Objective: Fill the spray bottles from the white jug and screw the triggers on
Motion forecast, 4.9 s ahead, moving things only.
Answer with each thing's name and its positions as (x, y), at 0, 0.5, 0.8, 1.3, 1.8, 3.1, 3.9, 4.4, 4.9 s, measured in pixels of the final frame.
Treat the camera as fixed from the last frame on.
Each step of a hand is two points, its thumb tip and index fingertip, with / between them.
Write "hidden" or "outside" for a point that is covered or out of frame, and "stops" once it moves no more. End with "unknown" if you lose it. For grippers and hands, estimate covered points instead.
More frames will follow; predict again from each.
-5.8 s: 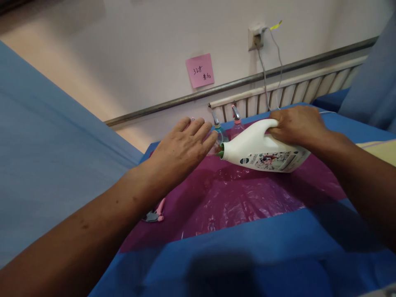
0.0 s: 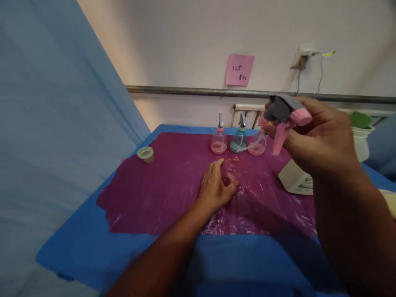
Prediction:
clear pink spray bottle: (231, 174) (235, 176) (238, 177) (240, 181) (242, 189) (241, 183) stops
grey and pink spray trigger: (285, 116) (254, 154) (262, 157) (265, 157) (267, 153) (257, 159) (249, 156) (253, 158) (249, 155)
left hand: (233, 182)/(224, 161) (239, 185)/(231, 161) (242, 189)/(234, 162) (243, 194)/(237, 162) (244, 191)/(246, 168) (245, 196)/(243, 161) stops
right hand: (255, 131)/(264, 115) (242, 163)/(242, 153) (250, 170)/(249, 158) (256, 169)/(250, 160) (260, 162)/(251, 158) (249, 172)/(252, 163) (254, 160)/(254, 160) (253, 163)/(246, 156) (253, 164)/(249, 166)

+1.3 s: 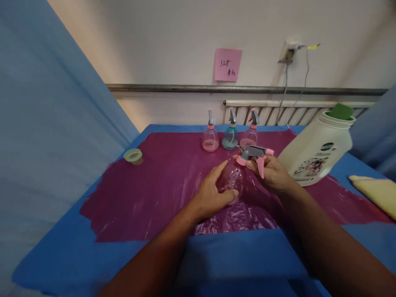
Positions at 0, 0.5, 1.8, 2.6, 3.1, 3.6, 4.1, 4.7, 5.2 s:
grey and pink spray trigger: (254, 154) (256, 150) (246, 157) (239, 154) (242, 156) (239, 153) (235, 148) (241, 150) (242, 150)
left hand: (235, 192)/(228, 160) (234, 190)/(237, 166) (237, 194)/(234, 159) stops
right hand: (245, 167)/(240, 158) (249, 160)/(241, 155) (239, 170)/(243, 160) (244, 158)/(245, 157) (242, 161)/(236, 154) (243, 162)/(239, 164) (234, 160)/(235, 158) (242, 164)/(237, 153) (238, 165)/(236, 156)

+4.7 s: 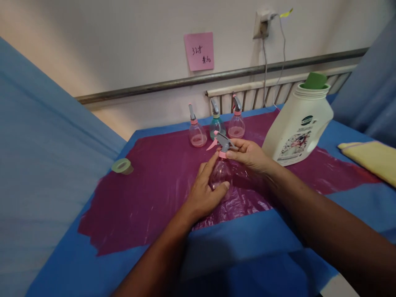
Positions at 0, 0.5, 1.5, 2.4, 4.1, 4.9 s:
clear pink spray bottle: (222, 175) (221, 176) (222, 174) (215, 171) (162, 147) (164, 146)
grey and pink spray trigger: (222, 142) (224, 142) (217, 139) (211, 137) (149, 130) (150, 126)
left hand: (225, 184)/(219, 152) (226, 185)/(219, 152) (225, 182)/(218, 151) (220, 177)/(205, 150) (167, 145)/(153, 139) (204, 137)/(192, 129)
right hand: (224, 156)/(220, 146) (220, 158)/(219, 149) (224, 152)/(214, 140) (230, 140)/(223, 137) (218, 162)/(215, 156) (217, 162)/(211, 158)

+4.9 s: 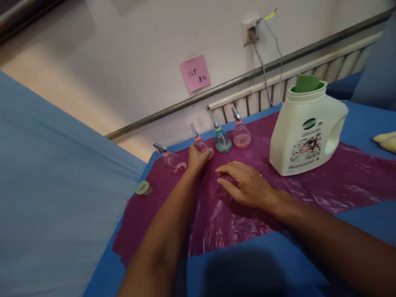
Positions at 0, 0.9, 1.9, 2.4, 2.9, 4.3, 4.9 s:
clear pink spray bottle: (202, 148) (219, 188) (219, 190) (219, 190) (220, 189) (222, 187) (225, 188)
grey and pink spray trigger: (194, 132) (216, 165) (208, 173) (215, 179) (215, 178) (215, 173) (296, 138)
left hand: (211, 149)/(200, 144) (235, 195)/(222, 172) (234, 193)/(222, 173) (235, 194)/(223, 174) (233, 194)/(223, 176) (233, 194)/(223, 174) (233, 196)/(220, 172)
right hand: (220, 180)/(215, 176) (222, 179)/(222, 172) (220, 181)/(220, 154) (223, 182)/(223, 152) (219, 185)/(220, 154) (218, 178)/(220, 153) (243, 163)/(243, 150)

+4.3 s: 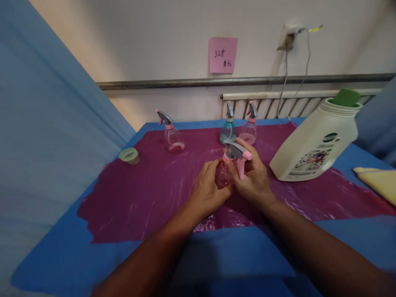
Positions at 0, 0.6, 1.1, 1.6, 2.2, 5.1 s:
clear pink spray bottle: (224, 174) (225, 176) (229, 179) (229, 179) (229, 179) (216, 163)
grey and pink spray trigger: (236, 153) (343, 134) (252, 145) (240, 160) (147, 203) (149, 202)
left hand: (232, 183)/(226, 163) (231, 185)/(223, 161) (212, 167)/(208, 153) (201, 173)/(191, 169) (146, 191)/(135, 197) (219, 170)/(200, 147)
right hand: (226, 162)/(236, 139) (286, 144)/(289, 131) (241, 157)/(238, 145) (229, 182)/(219, 175) (233, 176)/(222, 172) unknown

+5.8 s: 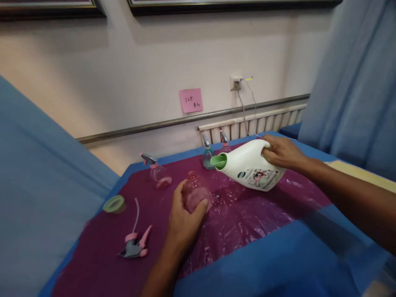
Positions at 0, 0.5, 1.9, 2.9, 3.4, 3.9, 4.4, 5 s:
white jug with green spout: (254, 166) (254, 170) (249, 172) stops
clear pink spray bottle: (197, 194) (184, 198) (191, 189) (191, 184) (190, 185) (192, 182) (193, 180) (194, 179)
left hand: (202, 198)/(186, 180) (189, 209)/(178, 182) (184, 204)/(189, 177) (180, 200)/(188, 173) (179, 200)/(188, 172) (178, 197)/(190, 171) (178, 194)/(191, 170) (177, 192)/(188, 175)
right hand: (263, 150)/(261, 149) (261, 153)/(261, 152) (249, 154)/(253, 154) (247, 154)/(250, 154) (246, 154)/(249, 154) (245, 154)/(248, 153) stops

